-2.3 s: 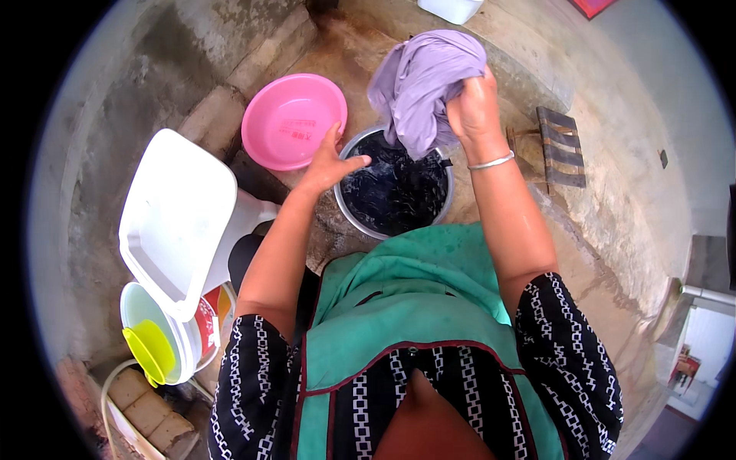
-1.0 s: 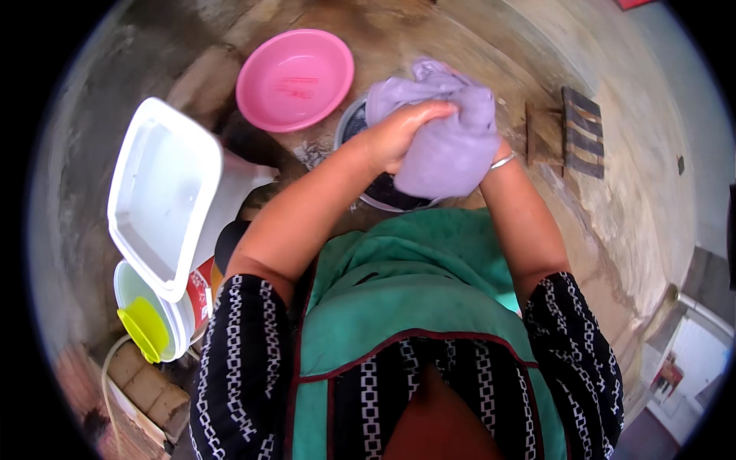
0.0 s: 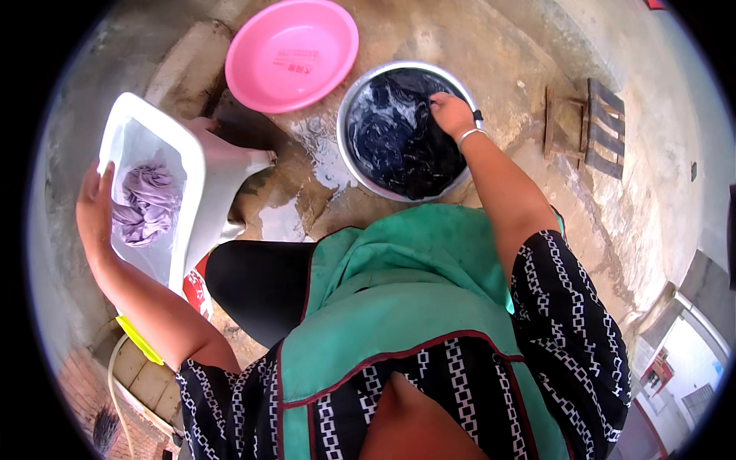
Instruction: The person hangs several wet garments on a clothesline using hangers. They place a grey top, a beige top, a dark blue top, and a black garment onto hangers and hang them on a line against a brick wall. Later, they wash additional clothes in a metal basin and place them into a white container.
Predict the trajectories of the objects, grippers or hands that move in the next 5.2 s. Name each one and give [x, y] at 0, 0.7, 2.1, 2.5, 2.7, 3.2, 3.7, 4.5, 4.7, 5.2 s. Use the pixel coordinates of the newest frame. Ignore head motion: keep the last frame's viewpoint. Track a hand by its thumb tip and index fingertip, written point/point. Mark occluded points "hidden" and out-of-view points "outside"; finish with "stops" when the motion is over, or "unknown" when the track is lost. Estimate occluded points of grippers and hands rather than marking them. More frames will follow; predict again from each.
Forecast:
navy blue garment: [397, 121] [396, 110] [390, 127] [416, 68] [459, 60] [462, 59] [449, 75] [74, 203] [118, 191] [116, 193]
left hand: [110, 170]/[99, 163] [359, 127]/[348, 89] [373, 142]/[366, 109] [421, 124]/[385, 69] [424, 52]/[420, 30] [473, 25]/[499, 25] [480, 42]/[494, 42] [58, 190]/[52, 171] [92, 187]/[79, 182] [406, 167]/[402, 138]
right hand: [429, 107]/[430, 101] [414, 121]/[410, 99] [403, 117]/[396, 108] [465, 77]/[442, 36] [534, 111]/[540, 53] [514, 67]/[488, 47] [494, 62]/[470, 52] [268, 38]/[263, 33] [423, 50]/[412, 48] [418, 106]/[423, 84]

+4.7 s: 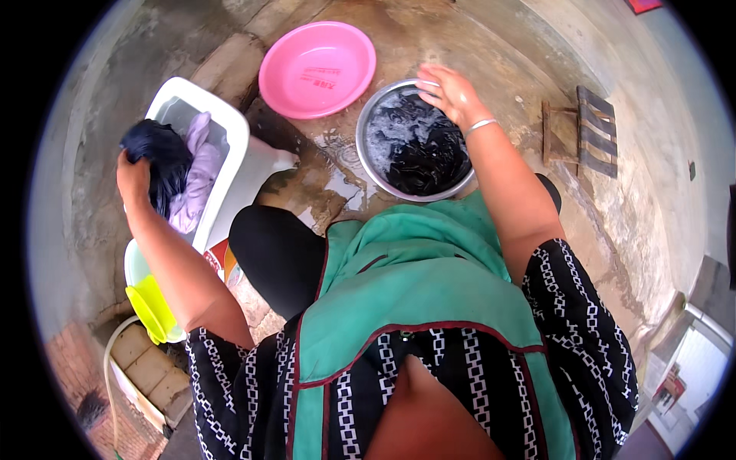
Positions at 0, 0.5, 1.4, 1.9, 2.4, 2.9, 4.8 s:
charcoal black garment: [428, 161] [430, 158] [407, 139] [413, 155] [438, 96] [448, 51] [192, 92]
left hand: [138, 149]/[124, 143] [416, 170]/[414, 145] [390, 124]/[398, 122] [402, 158]/[402, 137] [425, 136]/[405, 94] [436, 21]/[462, 24] [139, 99]/[139, 107]
right hand: [429, 67]/[421, 67] [428, 121]/[432, 102] [406, 130]/[415, 121] [419, 142]/[420, 129] [446, 80]/[449, 72] [465, 99]/[479, 65] [224, 105]/[220, 65]

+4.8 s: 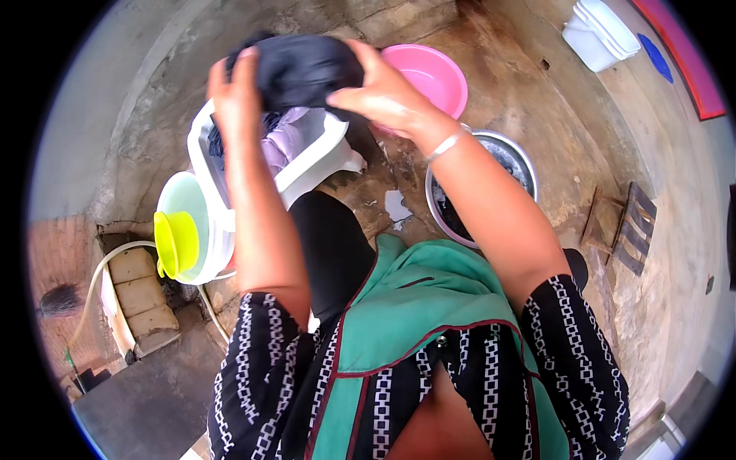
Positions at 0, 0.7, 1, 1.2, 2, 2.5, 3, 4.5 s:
charcoal black garment: [301, 71] [284, 113] stops
black garment: [489, 178] [478, 186] [478, 185] [478, 185] [482, 174] [472, 201] [523, 147] [533, 155]
left hand: [252, 54]/[244, 61] [457, 225]/[462, 204] [453, 213]/[456, 198] [467, 190]/[468, 188] [466, 164]/[463, 153] [459, 188]/[465, 178] [500, 175]/[493, 153] [514, 112]/[534, 113]
right hand: [336, 97]/[339, 58] [477, 215]/[481, 196] [465, 216]/[471, 199] [474, 205]/[478, 183] [500, 183]/[509, 157] [479, 187]/[485, 173] [559, 172]/[566, 143] [568, 156]/[547, 128]

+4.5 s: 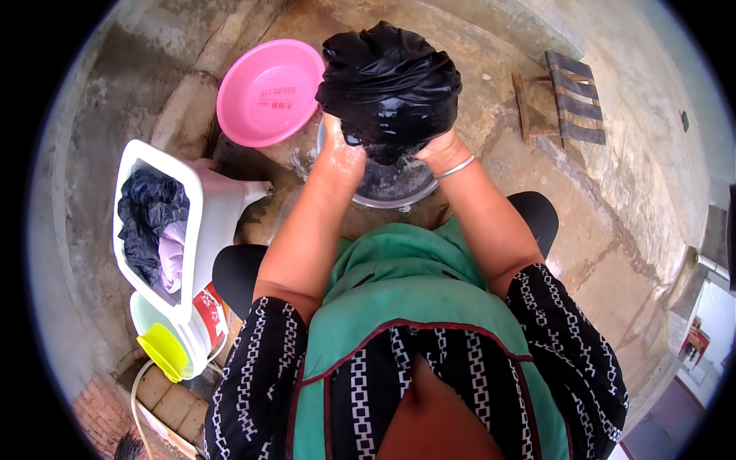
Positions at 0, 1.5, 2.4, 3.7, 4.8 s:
black garment: [389, 90] [122, 227] [149, 204] stops
dark cloth with gold pattern: hidden [330, 185] [376, 134] [330, 137] [151, 252]
left hand: [340, 60]/[364, 46] [106, 258]/[111, 237] [349, 115]/[364, 121] [296, 125]/[314, 125] [195, 149]/[190, 127]
right hand: [427, 69]/[387, 53] [217, 119]/[218, 97] [398, 127]/[388, 124] [335, 92]/[334, 105] [303, 138]/[298, 141]

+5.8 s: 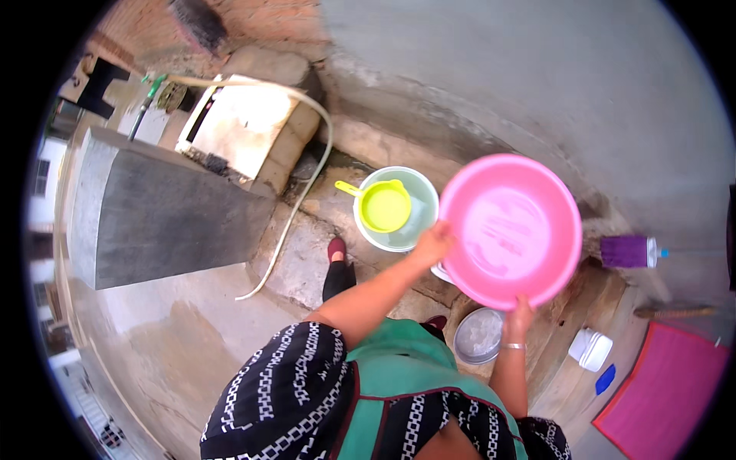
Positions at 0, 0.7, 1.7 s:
pink plastic basin: [508, 232] [247, 139] [247, 139]
left hand: [450, 238]/[450, 226] [260, 194]/[259, 188] [448, 255]/[453, 252]
right hand: [522, 292]/[526, 284] [298, 187]/[304, 182] [472, 271]/[475, 266]

